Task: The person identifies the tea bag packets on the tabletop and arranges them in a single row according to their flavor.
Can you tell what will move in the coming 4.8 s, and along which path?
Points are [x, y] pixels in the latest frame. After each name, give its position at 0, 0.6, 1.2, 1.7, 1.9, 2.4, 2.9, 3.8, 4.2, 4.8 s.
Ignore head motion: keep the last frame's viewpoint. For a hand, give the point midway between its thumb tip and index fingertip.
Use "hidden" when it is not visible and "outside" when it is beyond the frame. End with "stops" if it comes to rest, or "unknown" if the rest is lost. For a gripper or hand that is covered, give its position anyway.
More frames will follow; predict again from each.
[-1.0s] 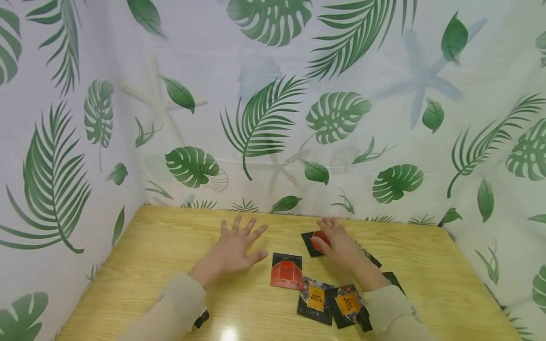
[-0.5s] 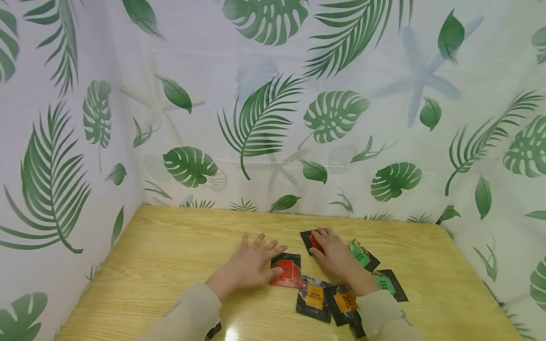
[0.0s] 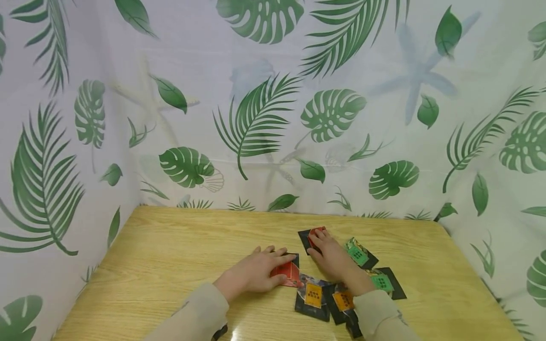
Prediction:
red and black tea bag packet: [285, 270] [278, 263] [263, 259] [260, 256] [261, 255] [246, 248] [221, 234] [214, 231] [209, 230] hidden
left hand: [299, 258] [290, 255] [270, 245] [264, 246] [270, 246] [257, 238] [233, 228] [227, 223] [223, 222] unknown

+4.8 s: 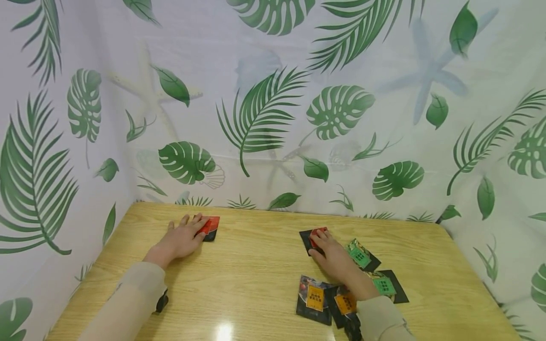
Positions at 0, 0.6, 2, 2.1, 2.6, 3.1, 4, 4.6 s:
red and black tea bag packet: [316, 242] [316, 242] [303, 238] [301, 238] [289, 235] [273, 234] [250, 231] [239, 231]

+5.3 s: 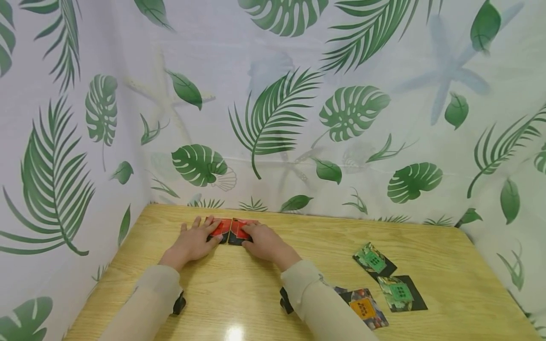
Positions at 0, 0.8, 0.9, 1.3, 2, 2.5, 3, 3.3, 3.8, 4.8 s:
green and black tea bag packet: [375, 261] [375, 261] [375, 261] [375, 261] [375, 261] [373, 261] [372, 260] [372, 259] [367, 256] [358, 250]
right hand: [253, 228] [251, 226] [251, 225] [271, 220] [316, 233] [355, 244] [369, 250] [370, 251] [365, 249] [357, 243]

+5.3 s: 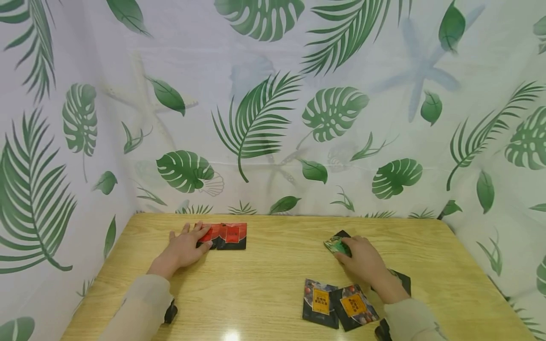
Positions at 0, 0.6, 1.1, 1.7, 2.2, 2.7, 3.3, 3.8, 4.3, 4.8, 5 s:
green and black tea bag packet: [342, 247] [331, 253] [323, 251] [315, 251] [304, 246] [290, 241] [279, 238] [269, 236] [265, 236] [262, 236] [260, 237]
right hand: [341, 240] [335, 241] [328, 248] [320, 240] [310, 238] [294, 236] [285, 232] [276, 230] unknown

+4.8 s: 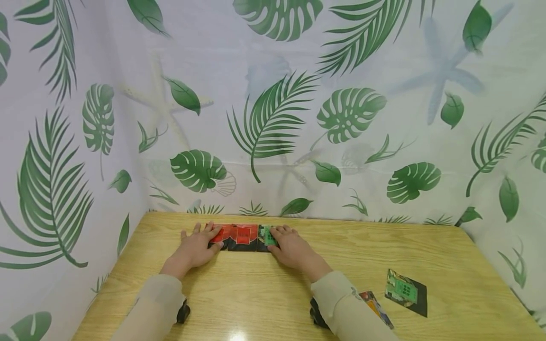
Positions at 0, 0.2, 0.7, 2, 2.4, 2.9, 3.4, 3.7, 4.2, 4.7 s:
green and black tea bag packet: [406, 293] [406, 293] [406, 293] [405, 291] [405, 290] [396, 284] [373, 273] [361, 268] [346, 260] [342, 260]

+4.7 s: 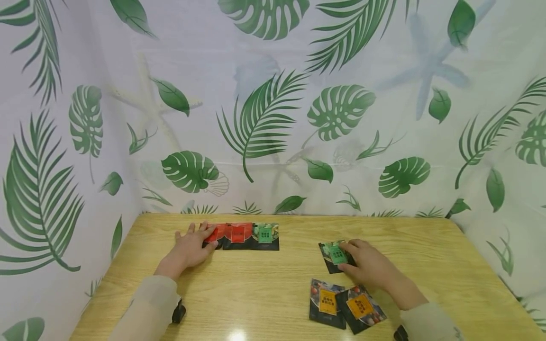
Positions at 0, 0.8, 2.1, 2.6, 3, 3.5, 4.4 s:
green and black tea bag packet: [336, 256] [313, 247] [294, 239] stops
right hand: [341, 248] [320, 239] [303, 232] [301, 232] [301, 229] [323, 231] [330, 291]

